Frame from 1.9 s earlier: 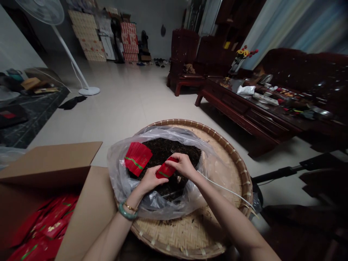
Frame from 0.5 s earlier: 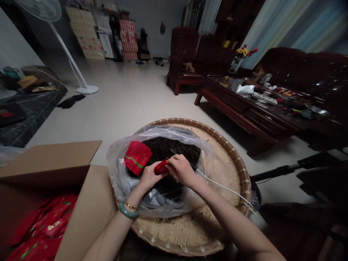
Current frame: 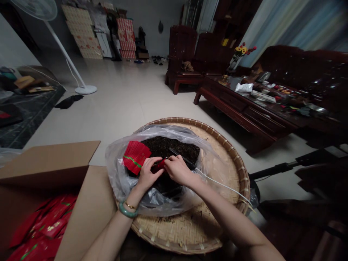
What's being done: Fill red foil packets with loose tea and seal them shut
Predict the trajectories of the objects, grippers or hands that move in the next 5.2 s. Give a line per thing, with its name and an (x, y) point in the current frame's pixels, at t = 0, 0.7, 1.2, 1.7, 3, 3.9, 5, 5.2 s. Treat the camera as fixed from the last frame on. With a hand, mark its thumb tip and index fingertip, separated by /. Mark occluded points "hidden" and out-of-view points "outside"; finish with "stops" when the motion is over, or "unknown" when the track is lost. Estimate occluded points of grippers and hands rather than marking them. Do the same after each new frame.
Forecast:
red foil tea packet: (159, 165) (161, 168) (157, 170) (157, 171) (159, 170) (159, 170) (164, 173) (163, 174)
left hand: (163, 169)/(162, 159) (157, 166)/(160, 164) (156, 165)/(154, 167) (154, 166)/(153, 164) (157, 166)/(156, 163) (156, 166)/(156, 163) (168, 175)/(166, 172) (167, 176)/(167, 171)
right hand: (165, 167)/(165, 168) (169, 158)/(165, 159) (167, 178)/(165, 171) (174, 172)/(171, 171) (163, 170)/(157, 165) (166, 166)/(162, 165) (163, 165)/(161, 159) (165, 157)/(164, 159)

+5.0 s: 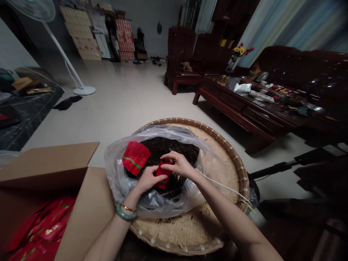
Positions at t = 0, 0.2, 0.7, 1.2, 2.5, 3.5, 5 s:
black corded handheld heat sealer: (185, 159) (185, 159) (185, 159) (185, 159) (170, 159) (171, 159) (180, 162)
right hand: (162, 166)/(161, 160) (164, 158)/(164, 160) (162, 162)/(166, 166) (159, 167)/(162, 167) (166, 162)/(162, 157) (168, 163)/(165, 158) (162, 156)/(165, 162)

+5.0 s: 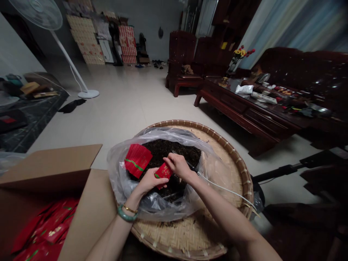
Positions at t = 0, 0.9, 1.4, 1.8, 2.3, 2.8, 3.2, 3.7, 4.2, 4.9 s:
red foil tea packet: hidden hidden (144, 162) (144, 162) (162, 164) (161, 166) (158, 163) (163, 164) (164, 166) (153, 162)
left hand: (170, 180)/(166, 176) (168, 186)/(169, 179) (166, 184)/(168, 180) (167, 184)/(168, 180) (157, 165)/(159, 155) (164, 168)/(164, 164) (158, 164)/(157, 160) (157, 163)/(159, 158) (161, 167)/(157, 155) (156, 165)/(152, 156)
right hand: (164, 158)/(166, 164) (146, 161)/(150, 154) (144, 162)/(147, 157) (145, 163)/(147, 158) (170, 158)/(167, 158) (166, 158)/(162, 152) (168, 159)/(164, 161) (163, 167)/(159, 164) unknown

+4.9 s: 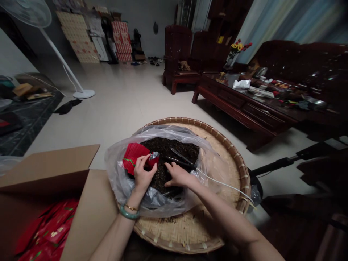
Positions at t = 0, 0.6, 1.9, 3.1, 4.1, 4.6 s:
right hand: (166, 187)/(163, 165) (162, 188)/(154, 174) (157, 175)/(156, 165) (176, 155)/(168, 159) (156, 149)/(153, 150) (164, 165)/(159, 163)

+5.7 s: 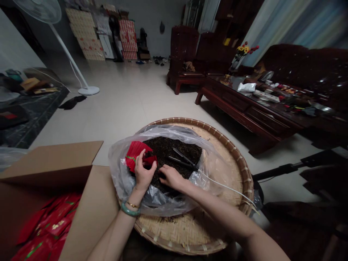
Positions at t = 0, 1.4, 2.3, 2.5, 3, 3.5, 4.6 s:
red foil tea packet: (149, 160) (153, 162) (157, 163) (160, 163) (161, 167) (160, 163) (166, 169)
left hand: (154, 161)/(145, 149) (158, 163)/(152, 151) (162, 166)/(158, 156) (162, 166)/(160, 157) (164, 168)/(159, 158) (166, 169)/(163, 164) (169, 177)/(169, 169)
right hand: (161, 179)/(159, 175) (159, 155)/(155, 151) (160, 163)/(158, 161) (165, 158)/(161, 159) (168, 161)/(166, 155) (174, 153)/(172, 152) (164, 159)/(168, 163)

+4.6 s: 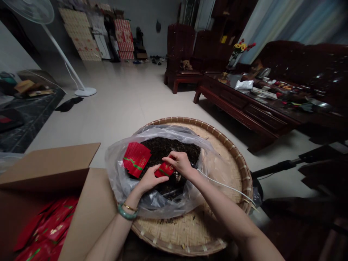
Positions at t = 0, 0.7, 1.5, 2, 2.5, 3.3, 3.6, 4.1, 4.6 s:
red foil tea packet: (164, 170) (160, 168) (160, 168) (161, 170) (161, 170) (162, 171) (162, 173) (157, 168) (156, 167)
left hand: (168, 178)/(168, 170) (165, 171)/(165, 167) (161, 165)/(161, 165) (161, 165)/(160, 167) (167, 176)/(166, 171) (168, 181)/(166, 176) (168, 181)/(167, 179) (165, 171)/(165, 165) (164, 169)/(162, 164)
right hand: (162, 159)/(167, 163) (164, 161)/(165, 155) (164, 167)/(168, 169) (163, 168)/(166, 170) (166, 165)/(168, 169) (168, 166)/(169, 168) (165, 177)/(162, 170) (171, 168)/(168, 167) (169, 182)/(168, 180)

